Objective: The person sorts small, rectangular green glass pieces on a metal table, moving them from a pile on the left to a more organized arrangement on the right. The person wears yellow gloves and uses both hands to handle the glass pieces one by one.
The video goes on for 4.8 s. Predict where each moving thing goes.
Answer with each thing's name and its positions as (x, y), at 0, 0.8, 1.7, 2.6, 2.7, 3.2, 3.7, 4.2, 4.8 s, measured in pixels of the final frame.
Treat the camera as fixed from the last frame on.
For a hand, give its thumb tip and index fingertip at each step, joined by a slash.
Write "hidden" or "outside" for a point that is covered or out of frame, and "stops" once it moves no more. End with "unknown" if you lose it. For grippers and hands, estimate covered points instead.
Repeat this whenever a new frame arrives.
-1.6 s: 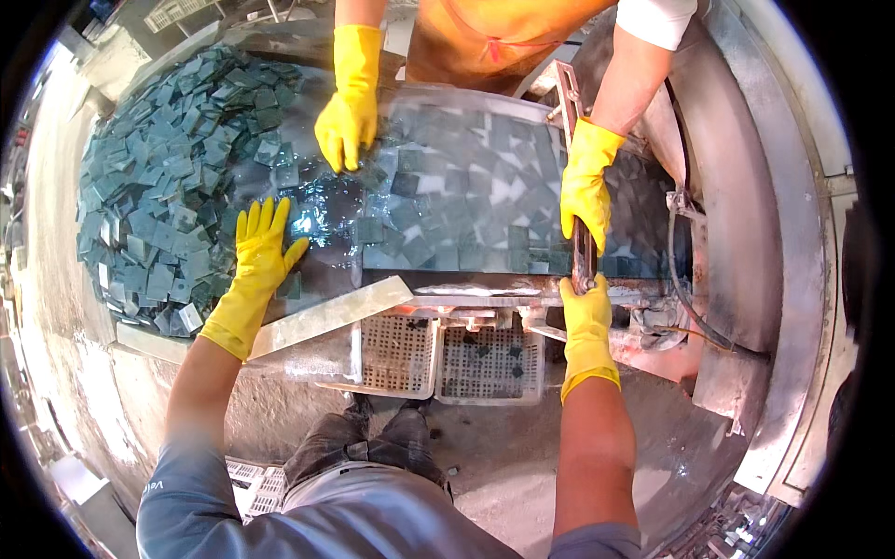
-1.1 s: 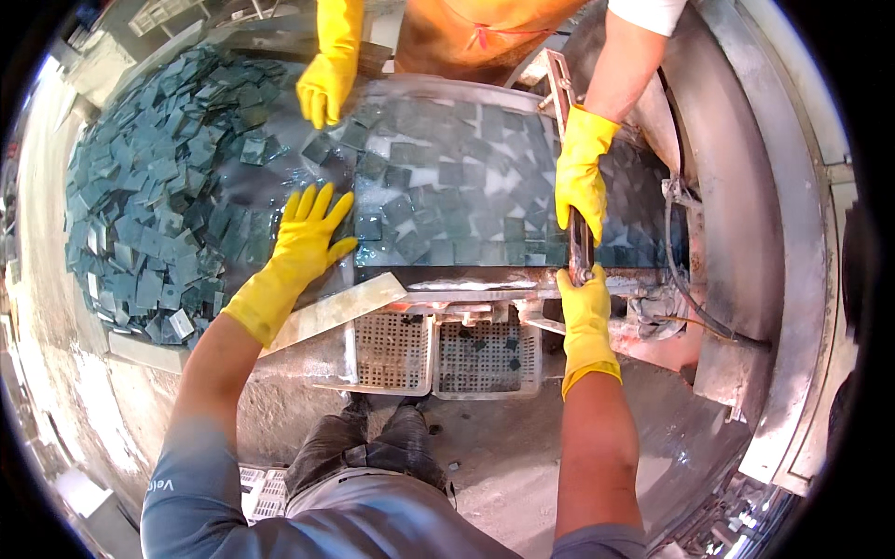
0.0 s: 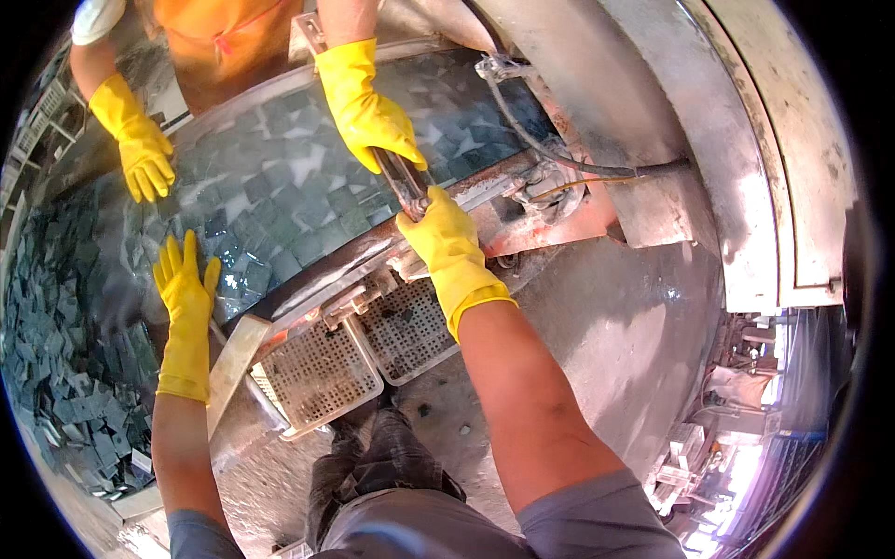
left hand: (211, 262)/(188, 232) (202, 270)/(178, 245) (219, 269)/(197, 242) (220, 290)/(208, 260) (224, 289)/(207, 259) (210, 303)/(195, 269) (222, 285)/(206, 259) (187, 270)/(185, 257) (215, 329)/(192, 286)

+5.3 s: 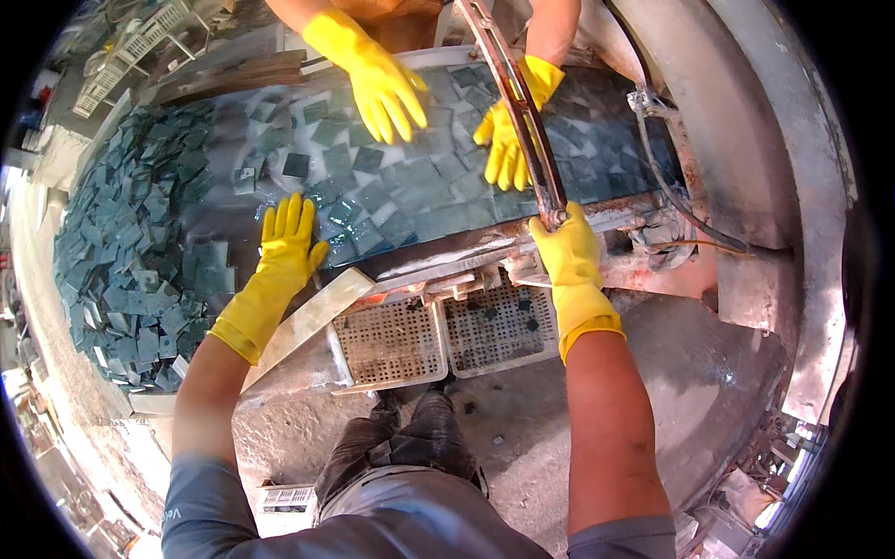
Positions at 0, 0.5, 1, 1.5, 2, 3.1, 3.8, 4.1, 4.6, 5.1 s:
left hand: (322, 245)/(308, 200) (302, 260)/(293, 225) (326, 236)/(322, 205) (215, 255)/(190, 240) (275, 233)/(274, 204) (294, 207)/(269, 173) (363, 203)/(341, 161) (377, 183)/(345, 146) (308, 214)/(298, 178) (348, 219)/(333, 175)

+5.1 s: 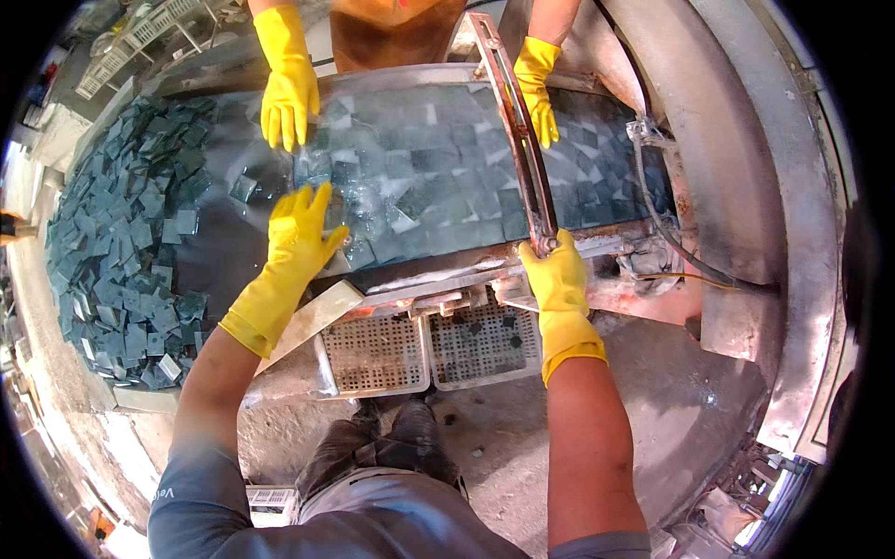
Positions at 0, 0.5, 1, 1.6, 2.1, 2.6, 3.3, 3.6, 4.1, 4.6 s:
green square glass piece: (401, 217) (401, 217) (401, 217) (401, 217) (417, 198) hidden hidden hidden hidden hidden
green square glass piece: hidden hidden hidden hidden hidden hidden (318, 223) (331, 217) (336, 225) hidden
left hand: (341, 230)/(328, 185) (327, 215)/(326, 186) (304, 192)/(289, 162) (336, 249)/(326, 202) (421, 210)/(416, 184) (303, 251)/(313, 221) (313, 243)/(320, 216) (325, 239)/(327, 206) (331, 227)/(330, 208) (266, 309)/(266, 278)

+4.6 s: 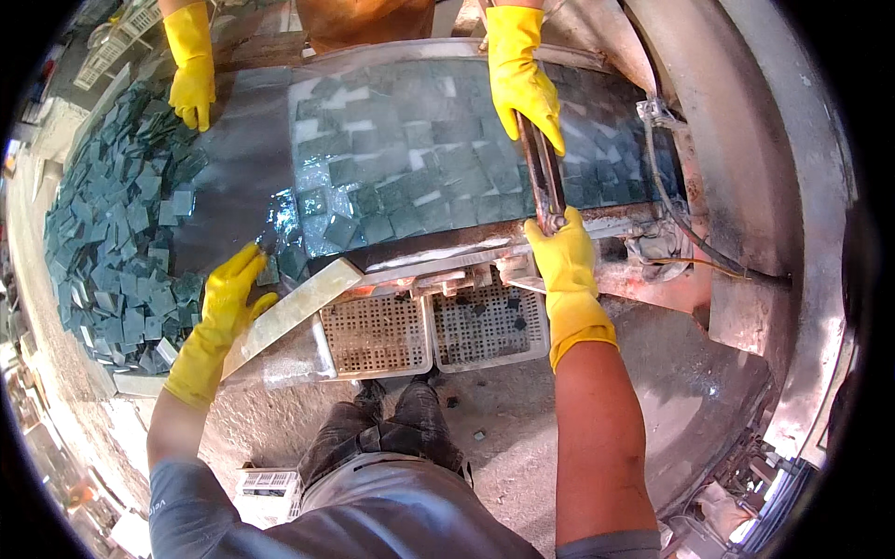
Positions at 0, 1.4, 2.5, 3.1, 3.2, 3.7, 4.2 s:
left hand: (265, 288)/(265, 256) (308, 269)/(298, 218) (318, 189)/(323, 165) (225, 200)/(202, 181) (248, 213)/(228, 181) (224, 221)/(189, 203) (262, 258)/(254, 215)

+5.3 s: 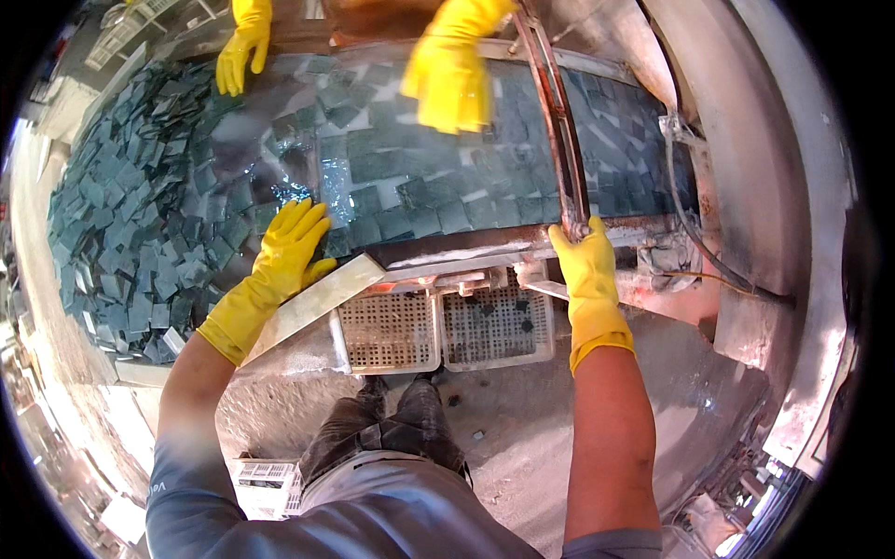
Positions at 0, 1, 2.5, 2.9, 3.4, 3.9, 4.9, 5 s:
left hand: (332, 258)/(329, 218) (327, 217)/(327, 183) (322, 198)/(324, 170) (341, 213)/(338, 176) (344, 210)/(329, 170) (293, 208)/(279, 176) (348, 188)/(348, 150) (344, 186)/(346, 153)

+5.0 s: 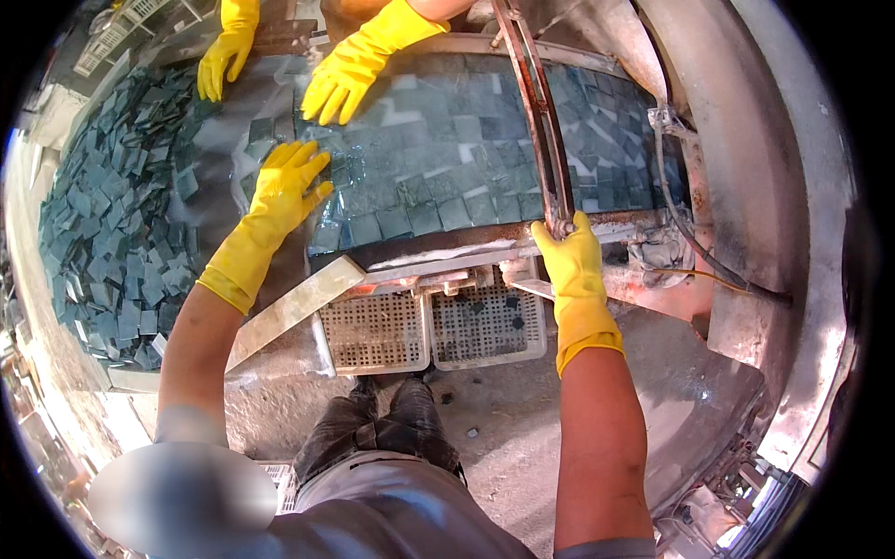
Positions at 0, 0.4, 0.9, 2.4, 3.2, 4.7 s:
left hand: (325, 188)/(326, 155) (323, 184)/(327, 159) (304, 190)/(301, 153) (318, 219)/(312, 179) (279, 242)/(277, 197) (301, 202)/(318, 181)

